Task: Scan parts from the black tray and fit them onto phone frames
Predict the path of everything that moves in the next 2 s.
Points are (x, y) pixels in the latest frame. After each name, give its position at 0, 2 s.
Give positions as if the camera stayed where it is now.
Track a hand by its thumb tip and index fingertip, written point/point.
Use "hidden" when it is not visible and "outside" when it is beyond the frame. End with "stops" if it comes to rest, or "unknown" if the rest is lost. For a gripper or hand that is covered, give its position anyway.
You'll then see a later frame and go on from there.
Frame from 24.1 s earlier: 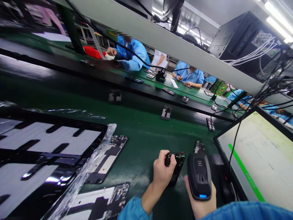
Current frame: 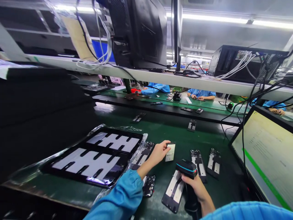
black phone screen assembly: (169, 153) (182, 146)
left hand: (170, 149)/(171, 144) (179, 139)/(188, 138)

